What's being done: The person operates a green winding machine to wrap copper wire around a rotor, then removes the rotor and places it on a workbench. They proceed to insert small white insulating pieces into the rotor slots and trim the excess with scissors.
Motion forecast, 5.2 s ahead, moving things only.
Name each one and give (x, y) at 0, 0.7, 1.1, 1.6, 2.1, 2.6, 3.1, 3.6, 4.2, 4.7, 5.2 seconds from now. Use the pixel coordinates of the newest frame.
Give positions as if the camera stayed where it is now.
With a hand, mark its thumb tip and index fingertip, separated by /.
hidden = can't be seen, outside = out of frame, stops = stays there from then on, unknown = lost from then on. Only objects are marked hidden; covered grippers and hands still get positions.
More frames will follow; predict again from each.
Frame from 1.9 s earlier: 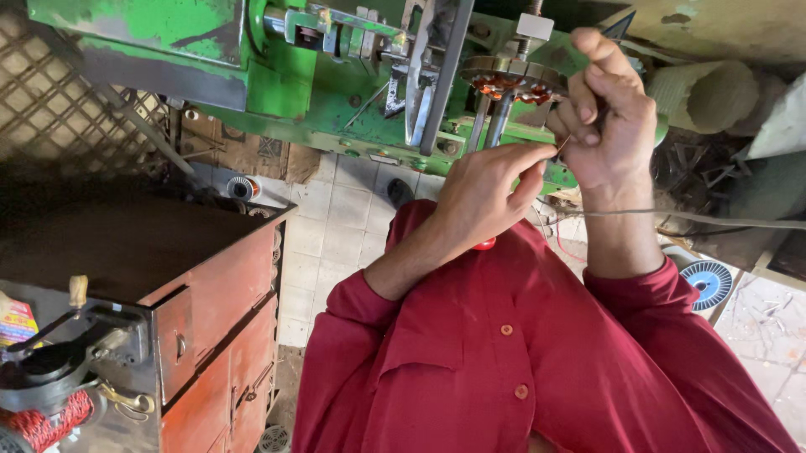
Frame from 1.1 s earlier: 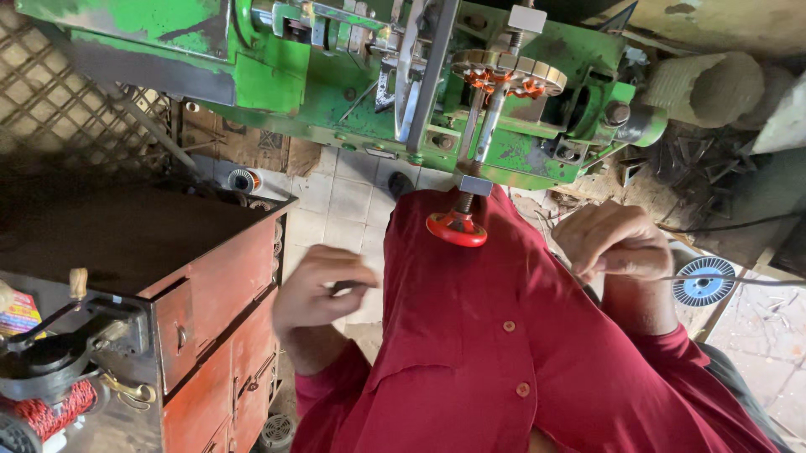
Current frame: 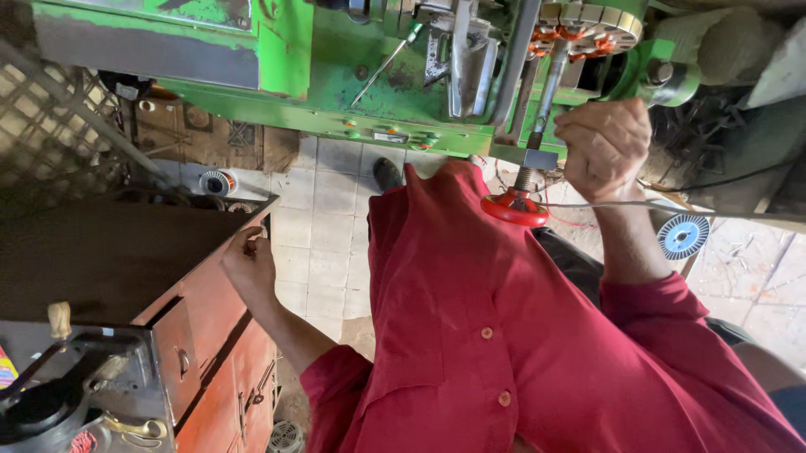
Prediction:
left hand: (257, 242)/(256, 229) (297, 227)/(297, 213) (301, 216)/(303, 200) (309, 215)/(311, 197) (318, 205)/(321, 190) (325, 203)/(327, 185) (334, 188)/(336, 173) (348, 209)/(361, 205) (391, 437)/(407, 434) (404, 415)/(413, 411) (390, 428)/(400, 425)
right hand: (584, 115)/(568, 131) (627, 50)/(636, 28) (622, 83)/(608, 79) (563, 133)/(559, 127) (595, 87)/(582, 81) (564, 68)/(576, 64) (551, 105)/(567, 97) (424, 243)/(438, 219) (380, 441)/(396, 434) outside outside

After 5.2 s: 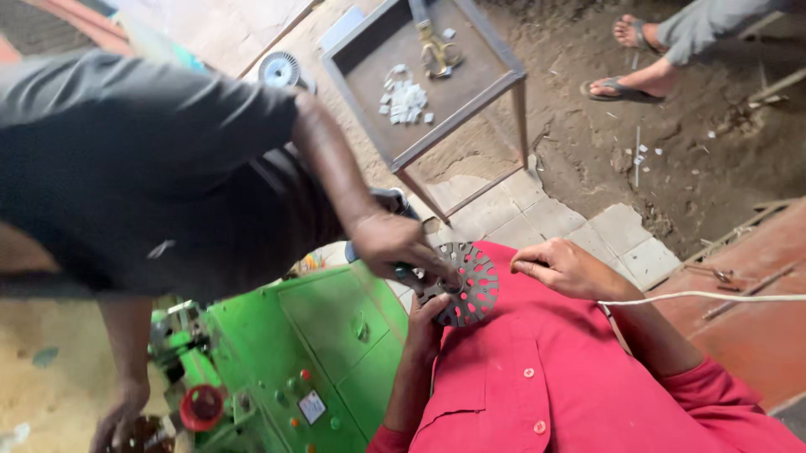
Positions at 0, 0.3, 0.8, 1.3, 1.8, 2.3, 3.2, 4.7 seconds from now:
bare slotted metal rotor with shaft: (460, 284) (567, 229) outside outside outside stops
left hand: (445, 296)/(446, 279) (537, 235)/(529, 236) outside outside outside (653, 410)/(648, 395) (641, 190)/(636, 189) outside
right hand: (524, 269)/(518, 267) (611, 282)/(605, 282) outside/(805, 432) (714, 364)/(692, 360) (772, 386)/(762, 382) (647, 410)/(643, 420) (661, 156)/(626, 177) outside

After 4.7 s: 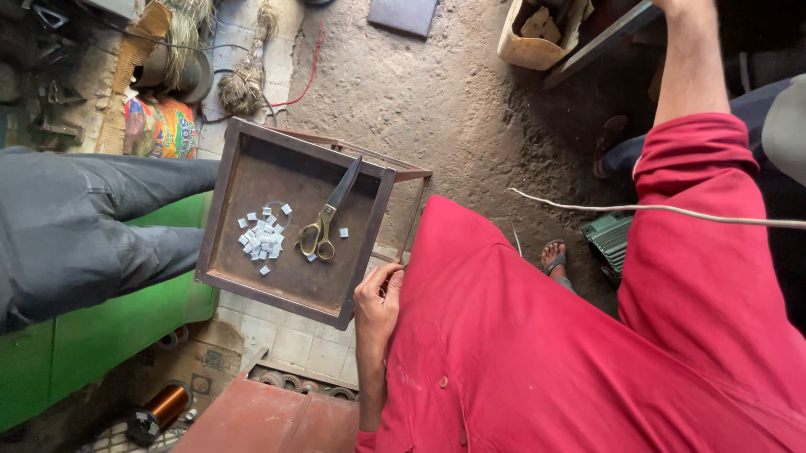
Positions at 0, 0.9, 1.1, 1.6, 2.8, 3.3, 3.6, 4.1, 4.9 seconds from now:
left hand: (400, 270)/(399, 265) (336, 379)/(330, 369) (297, 448)/(290, 440) outside outside outside outside outside outside
right hand: (623, 5)/outside (397, 265)/(388, 245) (353, 365)/(331, 349) (255, 439)/(235, 425) outside outside outside outside outside

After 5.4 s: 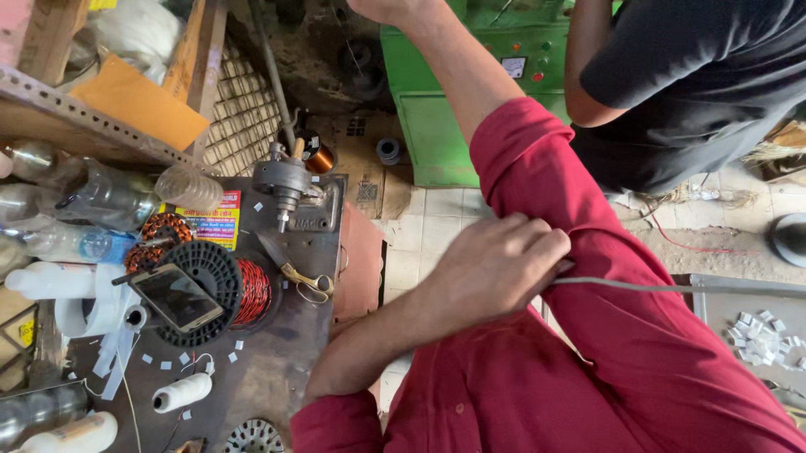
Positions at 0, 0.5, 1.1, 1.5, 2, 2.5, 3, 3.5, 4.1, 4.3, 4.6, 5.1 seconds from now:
left hand: (566, 273)/(558, 249) (470, 312)/(467, 300) (441, 96)/(437, 98) (445, 7)/(440, 5) outside outside outside outside outside outside (530, 117)/(549, 136) outside

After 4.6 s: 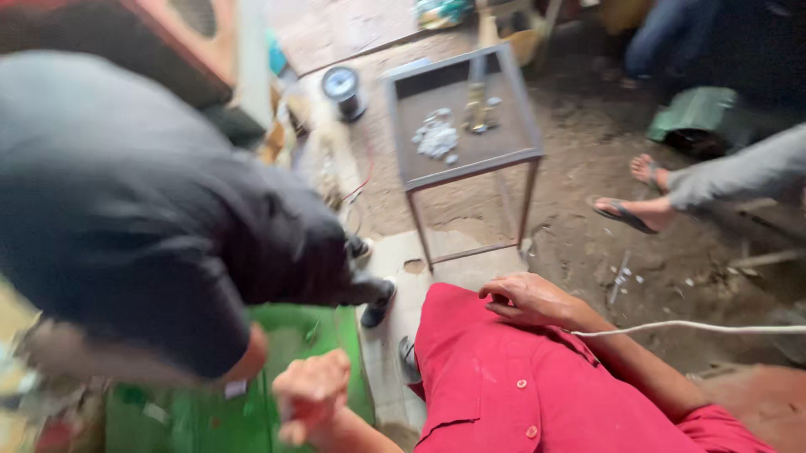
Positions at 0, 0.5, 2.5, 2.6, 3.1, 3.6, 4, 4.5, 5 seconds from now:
left hand: (314, 428)/(330, 397) (706, 239)/(733, 239) unknown
right hand: (490, 311)/(484, 298) (732, 322)/(769, 310) outside outside outside outside outside outside outside

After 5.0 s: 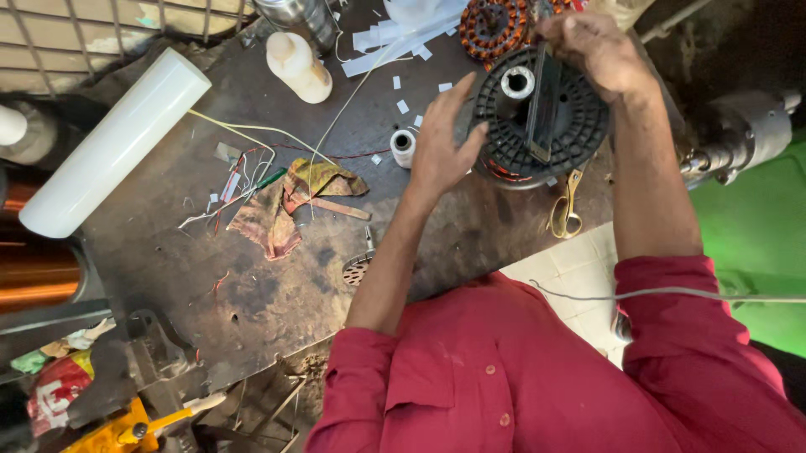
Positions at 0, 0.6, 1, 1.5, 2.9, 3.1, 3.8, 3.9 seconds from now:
bare slotted metal rotor with shaft: (359, 269) (359, 269) hidden hidden (347, 305) (329, 296) (337, 284) (334, 283)
gold smartphone: (544, 101) (574, 98) (581, 99) (577, 85) hidden hidden hidden hidden
white thread spool: (515, 88) (538, 61) (591, 37) stops
left hand: (481, 128)/(468, 80) (541, 84)/(543, 38) (591, 55)/(591, 27) (530, 42)/(521, 9) (329, 310)/(323, 300) (326, 298)/(316, 293) (333, 279)/(327, 272) (332, 277)/(324, 268)
right hand: (570, 19)/(546, 32) (635, 39)/(620, 47) (656, 78)/(646, 76) (659, 79)/(651, 75) (380, 293)/(374, 274) (419, 227)/(415, 210) (448, 176)/(441, 165) (415, 202)/(409, 193)

